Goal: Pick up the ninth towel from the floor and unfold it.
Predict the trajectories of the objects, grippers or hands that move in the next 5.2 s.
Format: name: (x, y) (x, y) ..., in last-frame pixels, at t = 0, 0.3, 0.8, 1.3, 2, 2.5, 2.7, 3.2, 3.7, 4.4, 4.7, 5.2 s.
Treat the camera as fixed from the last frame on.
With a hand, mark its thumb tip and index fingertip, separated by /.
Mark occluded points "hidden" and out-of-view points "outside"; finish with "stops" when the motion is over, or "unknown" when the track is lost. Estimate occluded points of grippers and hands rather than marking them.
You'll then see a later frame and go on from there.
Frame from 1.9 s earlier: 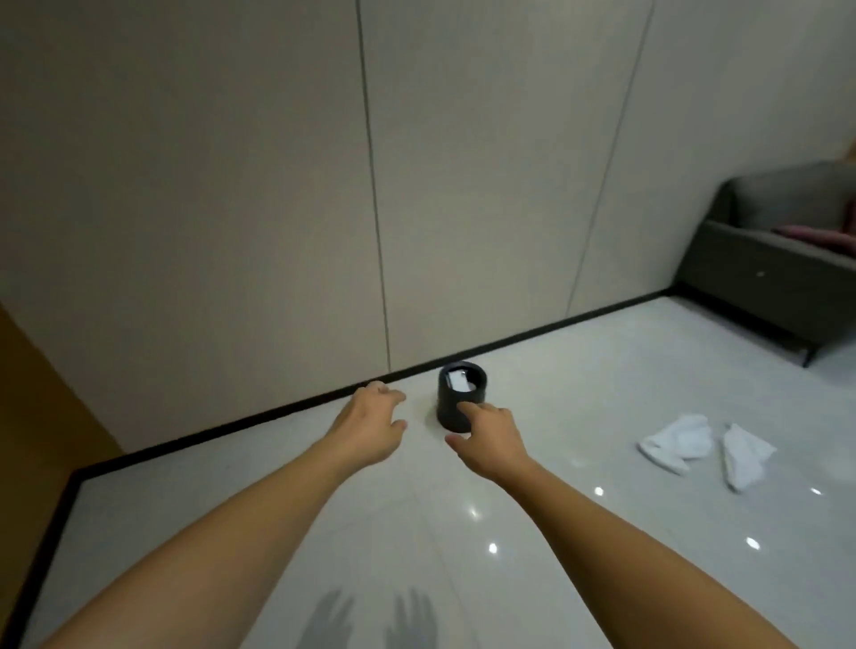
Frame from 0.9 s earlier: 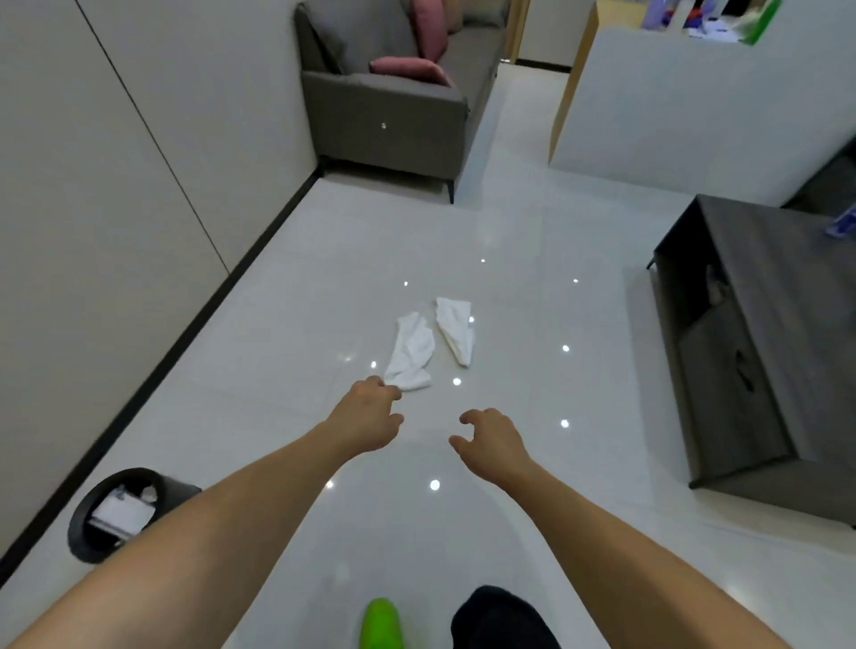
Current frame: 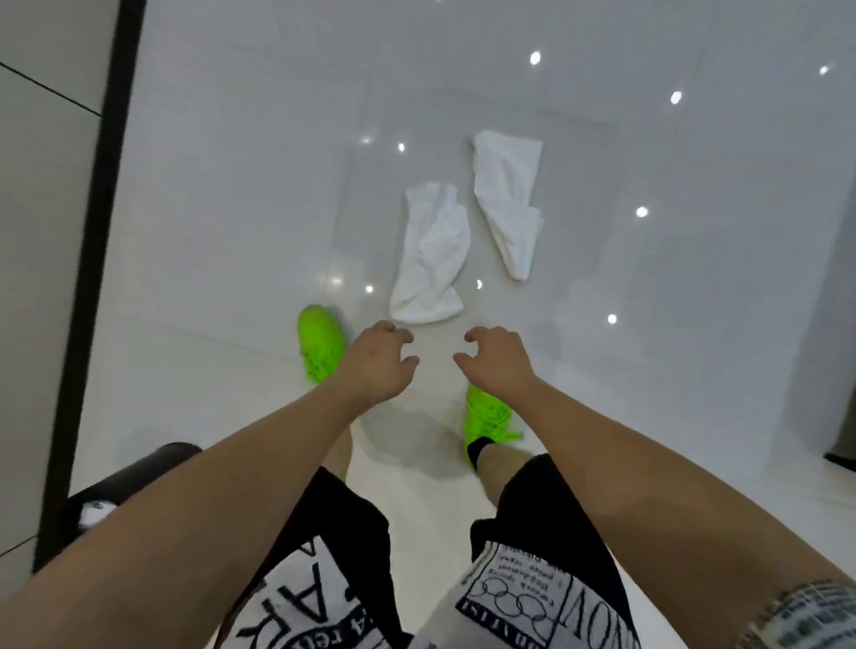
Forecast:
white towel: (431, 254) (431, 254) (430, 256) (548, 260) hidden hidden hidden hidden hidden hidden hidden hidden
left hand: (415, 358)/(405, 336) (403, 315)/(399, 303) (407, 292)/(405, 284) (582, 156)/(636, 112) unknown
right hand: (455, 353)/(468, 337) (447, 316)/(459, 310) (447, 308)/(452, 312) (638, 164)/(634, 168) unknown

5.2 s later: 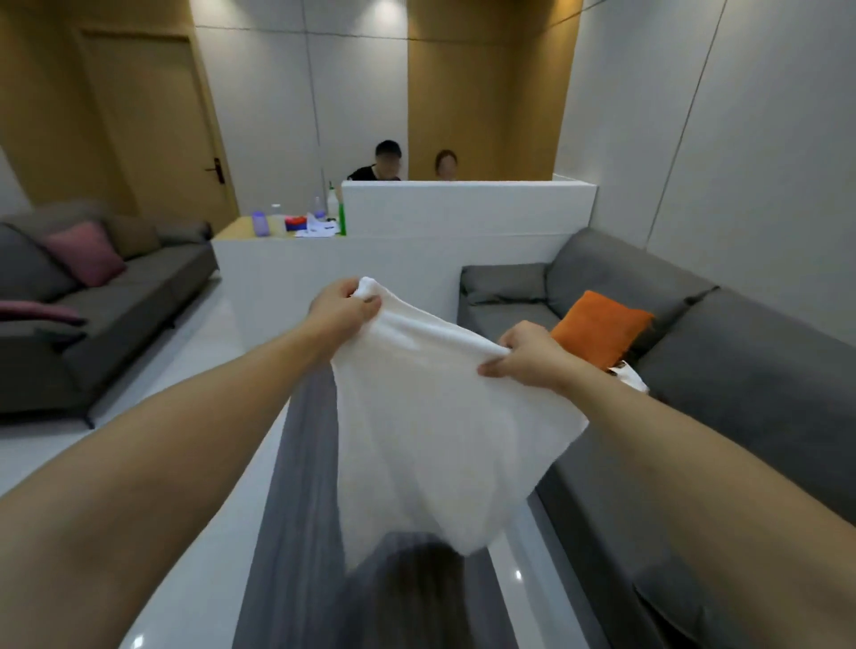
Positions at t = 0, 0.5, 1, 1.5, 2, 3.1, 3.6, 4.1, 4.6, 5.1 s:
white towel: (435, 428) (366, 431) (327, 348) (324, 357) (343, 533) (343, 516) (353, 536) (359, 591) (363, 621) (347, 633)
left hand: (376, 297)/(379, 298) (260, 308)/(253, 310) (238, 240)/(238, 242) (228, 326)/(235, 324) (238, 596)/(240, 605) (283, 478)/(280, 481) (290, 605)/(279, 610) outside outside outside
right hand: (482, 371)/(504, 374) (433, 315)/(450, 320) (407, 246)/(406, 250) (417, 325)/(413, 328) (440, 555)/(438, 560) (399, 453)/(408, 449) (416, 582)/(432, 580) outside outside outside

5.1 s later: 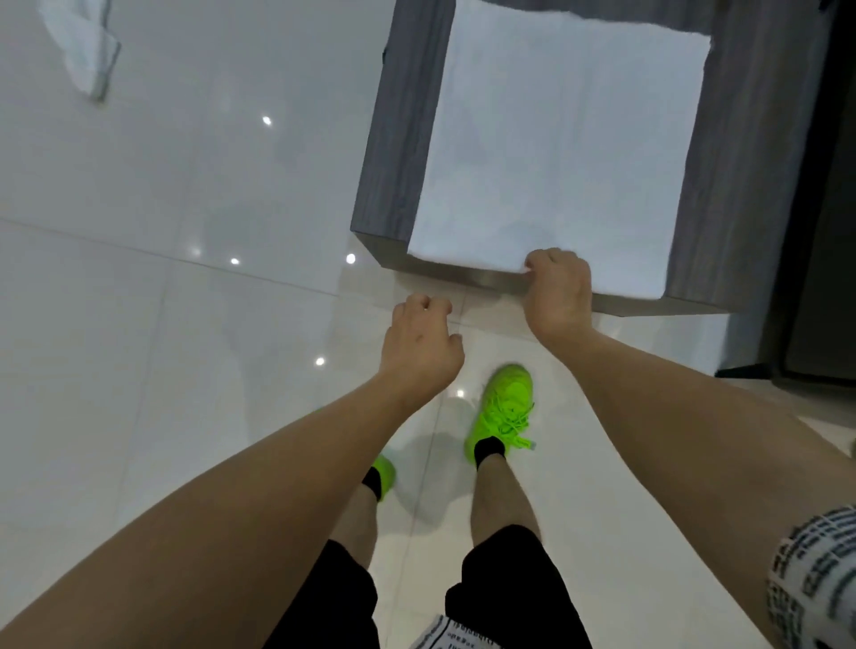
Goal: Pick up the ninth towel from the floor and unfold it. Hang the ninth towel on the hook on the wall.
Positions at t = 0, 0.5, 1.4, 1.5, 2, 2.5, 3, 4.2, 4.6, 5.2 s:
white towel: (555, 147) (250, 322) hidden hidden hidden hidden hidden hidden hidden hidden
left hand: (450, 329)/(444, 304) (31, 219)/(67, 141) unknown
right hand: (550, 287)/(536, 276) (126, 179)/(117, 186) unknown

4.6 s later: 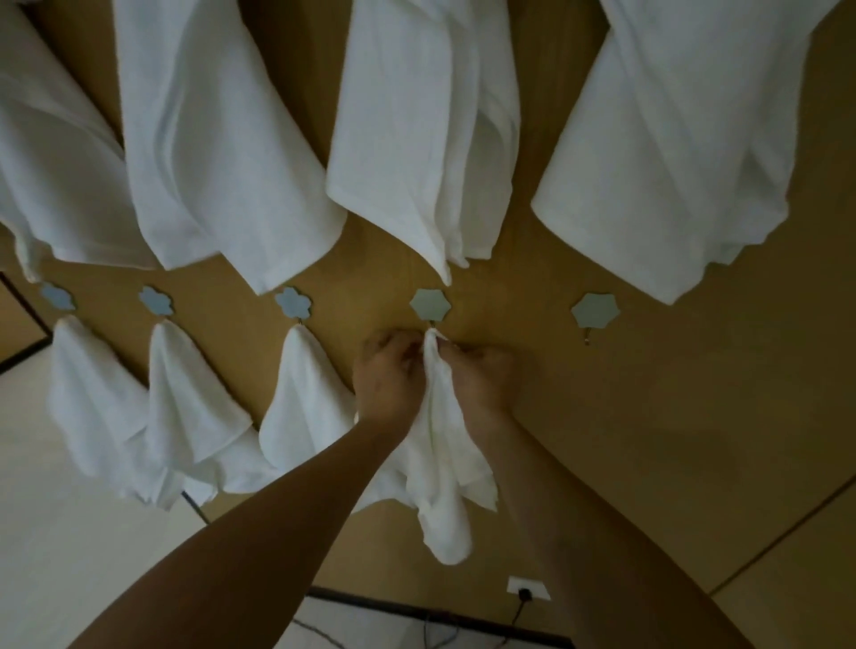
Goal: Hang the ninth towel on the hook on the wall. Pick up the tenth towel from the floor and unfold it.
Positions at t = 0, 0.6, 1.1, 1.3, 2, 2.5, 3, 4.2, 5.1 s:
white towel: (439, 448) (412, 458) (436, 414) (436, 414) hidden hidden hidden hidden hidden
left hand: (416, 349)/(421, 343) (401, 378)/(415, 355) (552, 614)/(591, 548) unknown
right hand: (438, 334)/(445, 358) (413, 412)/(428, 397) outside/(656, 626) unknown

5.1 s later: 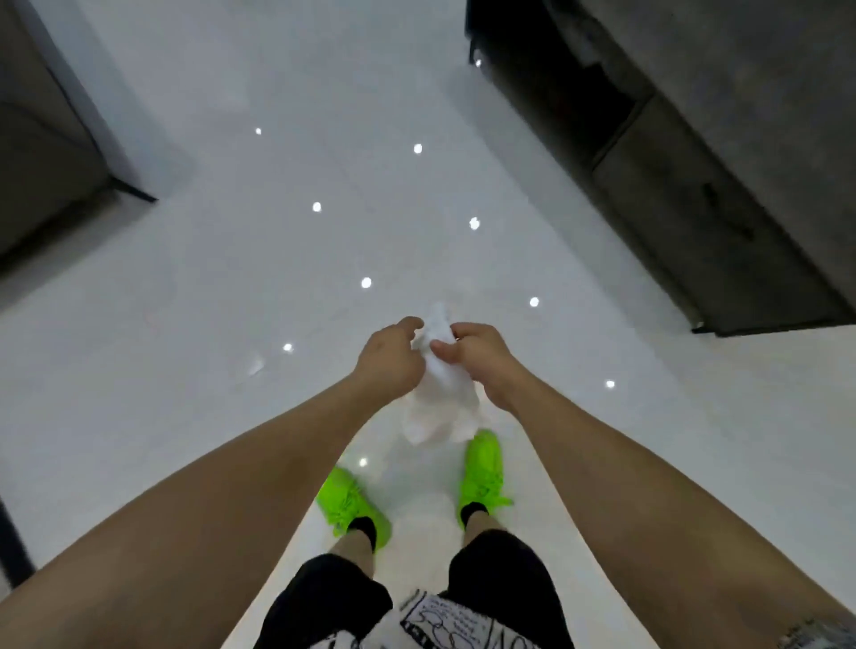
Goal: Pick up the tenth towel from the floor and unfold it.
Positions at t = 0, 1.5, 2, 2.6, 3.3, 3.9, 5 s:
white towel: (440, 388) outside outside outside outside outside outside

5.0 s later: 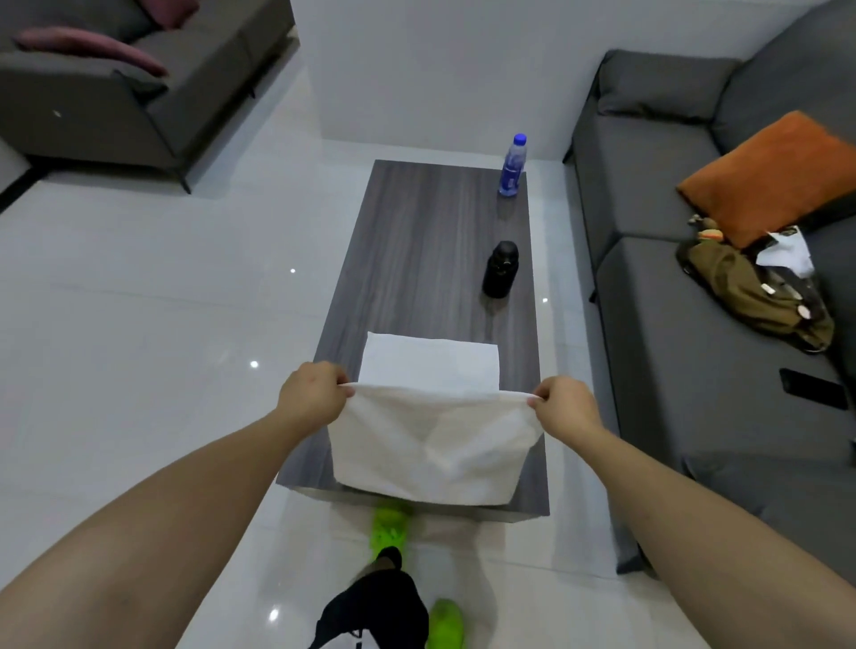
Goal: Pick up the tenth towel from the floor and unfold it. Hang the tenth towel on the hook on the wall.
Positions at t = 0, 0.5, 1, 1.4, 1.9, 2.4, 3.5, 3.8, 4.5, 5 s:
white towel: (432, 426) (425, 377) (427, 395) (426, 413) (415, 477) outside hidden hidden hidden hidden
left hand: (348, 383)/(343, 391) (373, 324)/(368, 317) (382, 439)/(383, 429) (400, 501)/(402, 484) (376, 508)/(388, 500) outside unknown
right hand: (532, 398)/(534, 408) (499, 333)/(505, 334) (448, 460)/(453, 450) (445, 511)/(433, 484) (436, 498)/(428, 484) outside unknown

